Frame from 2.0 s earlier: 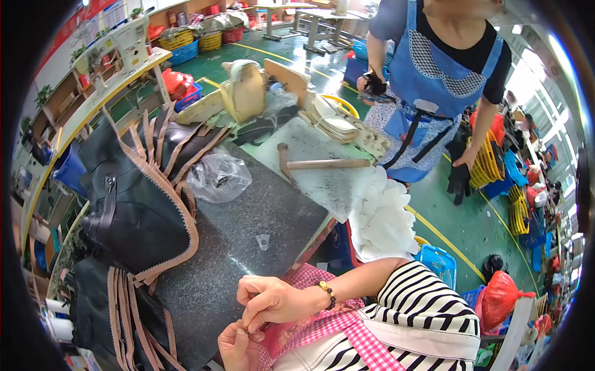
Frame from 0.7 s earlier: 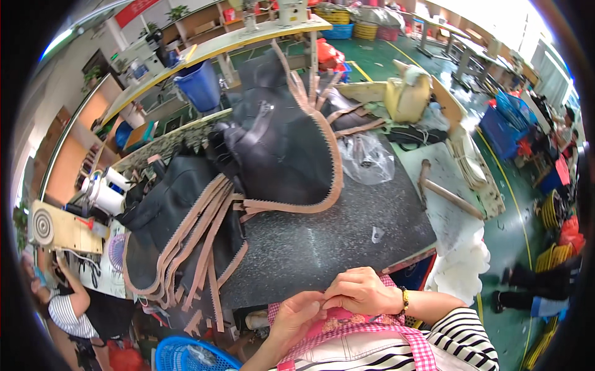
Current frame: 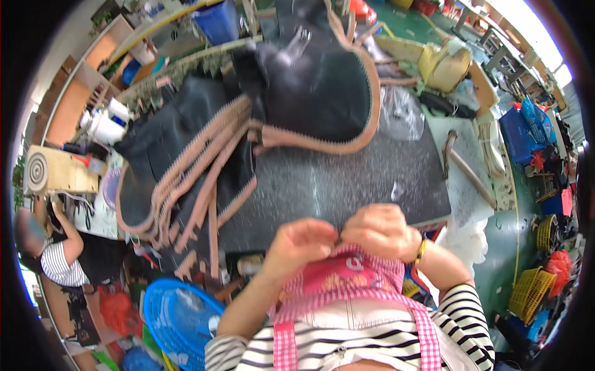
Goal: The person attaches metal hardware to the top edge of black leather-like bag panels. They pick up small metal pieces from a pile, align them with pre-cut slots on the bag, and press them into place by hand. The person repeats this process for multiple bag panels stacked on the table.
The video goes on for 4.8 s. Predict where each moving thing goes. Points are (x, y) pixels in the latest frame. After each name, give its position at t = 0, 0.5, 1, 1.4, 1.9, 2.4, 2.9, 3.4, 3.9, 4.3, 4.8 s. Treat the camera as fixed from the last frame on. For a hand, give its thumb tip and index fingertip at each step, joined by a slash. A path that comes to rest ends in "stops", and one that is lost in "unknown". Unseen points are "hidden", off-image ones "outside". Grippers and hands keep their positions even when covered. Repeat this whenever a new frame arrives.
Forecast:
small dark metal buckle: hidden (351, 235) (347, 220) (347, 218) (340, 228) (337, 224) (332, 216) (344, 225) (352, 237) (376, 198) (381, 190)
left hand: (326, 249)/(328, 230) (336, 252)/(341, 235) (335, 238)/(337, 227) (333, 232)/(338, 222) (330, 238)/(336, 230) (330, 239)/(334, 227) (333, 232)/(331, 219) (338, 241)/(342, 227) (342, 247)/(342, 242) (148, 149)/(132, 137) (142, 154)/(138, 126)
right hand: (355, 246)/(348, 234) (363, 240)/(360, 228) (349, 232)/(348, 210) (350, 228)/(348, 209) (346, 235)/(341, 224) (344, 227)/(340, 219) (338, 218)/(336, 210) (346, 218)/(342, 214) (354, 237)/(353, 229) (378, 198)/(381, 196) (384, 200)/(372, 169)

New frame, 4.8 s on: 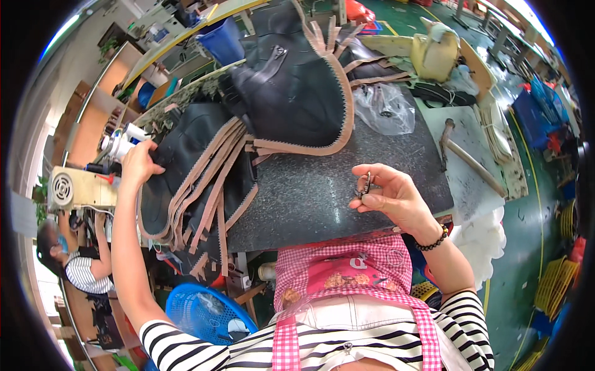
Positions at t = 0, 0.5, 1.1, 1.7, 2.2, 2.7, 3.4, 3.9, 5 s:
black leather panel with tan zigzag trim: (182, 158) (184, 154) (108, 177) (176, 178) (169, 172) (178, 156) stops
clear plastic bag: (385, 109) (385, 109) (385, 109) (385, 109) (385, 109) (385, 109) (391, 111) (405, 129) (401, 129)
small dark metal buckle: (363, 188) (371, 188) (382, 188) (366, 194) (376, 150) (381, 117) hidden hidden hidden
left hand: (158, 172)/(153, 148) (166, 229)/(163, 192) (84, 193)/(78, 163) (158, 190)/(157, 161) (138, 178)/(141, 154) (319, 185)/(336, 156) (373, 150)/(386, 120) (384, 154)/(385, 147) (400, 146)/(398, 140)
right hand: (366, 197)/(354, 169) (368, 196)/(369, 182) (379, 190)/(379, 183) (366, 196)/(362, 189) (378, 186)/(376, 184) (386, 119)/(386, 116) (415, 140)/(425, 122) (429, 129)/(436, 134) (431, 148)/(428, 136)

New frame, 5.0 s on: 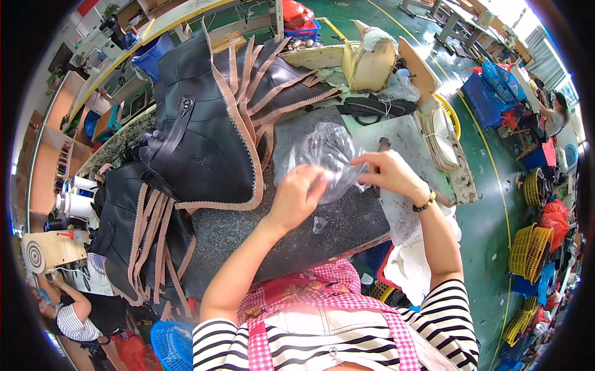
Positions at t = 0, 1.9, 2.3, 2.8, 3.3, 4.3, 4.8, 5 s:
clear plastic bag: (325, 161) (336, 177) (332, 189) (336, 177) (388, 99) (393, 104) stops
left hand: (324, 181)/(323, 173) (320, 173)/(311, 173) (319, 217)/(314, 213) (324, 212)/(320, 207) (349, 100)/(347, 92) (282, 225)/(283, 212) (244, 240)/(244, 227) (306, 205)/(312, 183)
right hand: (361, 173)/(358, 160) (368, 134)/(378, 137) (341, 143)/(344, 141) (349, 126)/(353, 118) (383, 136)/(390, 112) (333, 187)/(328, 176) (323, 221)/(319, 213) (337, 215)/(336, 206)

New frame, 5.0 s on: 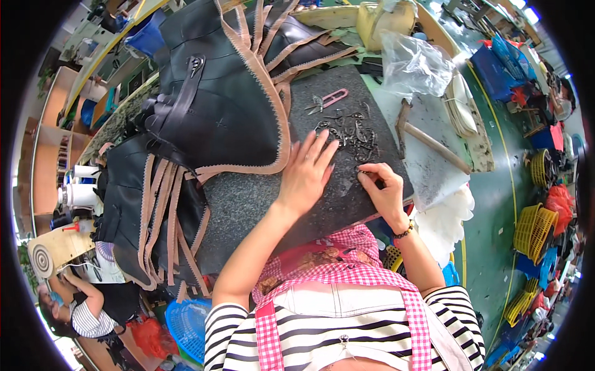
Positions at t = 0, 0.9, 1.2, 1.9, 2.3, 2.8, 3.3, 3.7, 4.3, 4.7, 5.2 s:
small dark metal buckle: hidden (337, 123) (337, 123) (335, 122) (337, 122) (338, 198) (333, 210) (334, 216) (333, 219) (321, 222) (311, 246)
left hand: (328, 168)/(335, 144) (307, 136)/(306, 134) (307, 135)/(305, 134) (318, 156)/(317, 151) (312, 154)/(311, 144) (329, 204)/(330, 197) (325, 218)/(324, 215) (326, 223)/(328, 217) (330, 240)/(331, 226) (317, 229)/(316, 225) (305, 241)/(308, 244)
right hand: (360, 178)/(359, 169) (354, 169)/(354, 159) (363, 165)/(361, 158) (344, 129)/(346, 122) (339, 134)/(337, 126) (344, 199)/(340, 195) (341, 212)/(338, 206) (342, 214)/(338, 211) (338, 209)/(337, 207) (328, 219)/(327, 218) (323, 244)/(317, 238)

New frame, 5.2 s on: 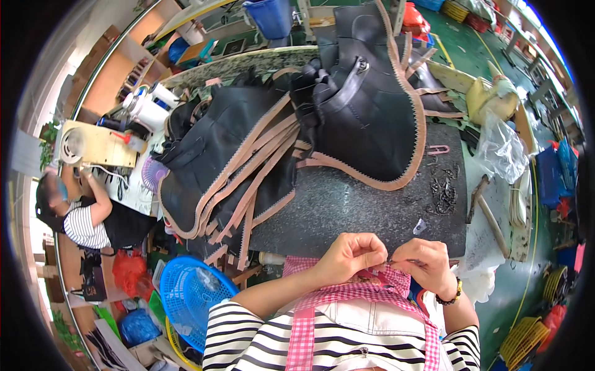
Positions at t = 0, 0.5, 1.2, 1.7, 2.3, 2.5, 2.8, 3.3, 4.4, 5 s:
black leather panel with tan zigzag trim: (216, 144) (216, 144) (216, 144) (216, 144) (216, 144) (216, 144) (216, 144) (216, 144) (219, 145) (203, 146)
small dark metal buckle: (389, 262) (391, 263) (406, 251) (405, 254) (402, 264) (403, 268) (396, 282) (394, 288) hidden (395, 259)
left hand: (383, 257)/(384, 261) (385, 259)/(384, 260) (387, 251)/(397, 244) (388, 254)/(397, 247) (388, 267)/(397, 259) (390, 273)/(396, 264) (385, 288)/(390, 282) (378, 295)/(384, 286) (191, 160)/(179, 138) (177, 203)/(176, 189)
right hand: (396, 265)/(397, 258) (401, 269)/(401, 258) (417, 266)/(418, 254) (412, 271)/(416, 257) (413, 272)/(414, 260) (415, 276)/(415, 263) (406, 285)/(406, 277) (399, 287)/(403, 282) (398, 238)/(401, 230) (395, 263)/(399, 255)

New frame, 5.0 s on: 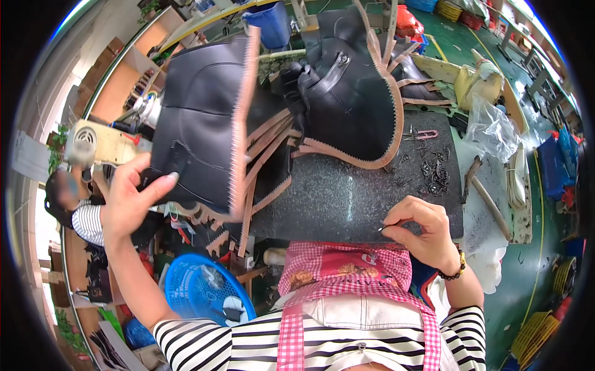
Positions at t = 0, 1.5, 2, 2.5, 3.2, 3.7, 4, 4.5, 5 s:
black leather panel with tan zigzag trim: (203, 130) (327, 199) (339, 202) (340, 208) (347, 197) (311, 209) (318, 207) stops
small dark metal buckle: (382, 227) (327, 245) (333, 243) (333, 246) (332, 252) hidden hidden hidden hidden
left hand: (178, 179)/(178, 169) (321, 258)/(318, 247) (324, 257)/(321, 248) (325, 260)/(314, 256) (327, 262)/(305, 264) (325, 235)/(333, 218) (326, 246)/(331, 229) (325, 249)/(334, 234) (327, 249)/(339, 234)
right hand: (384, 234)/(385, 224) (333, 249)/(334, 243) (339, 246)/(337, 236) (340, 251)/(339, 244) (341, 251)/(343, 244) (366, 257)/(371, 235) (342, 225)/(351, 219) (344, 230)/(354, 223) (354, 239)/(363, 235)

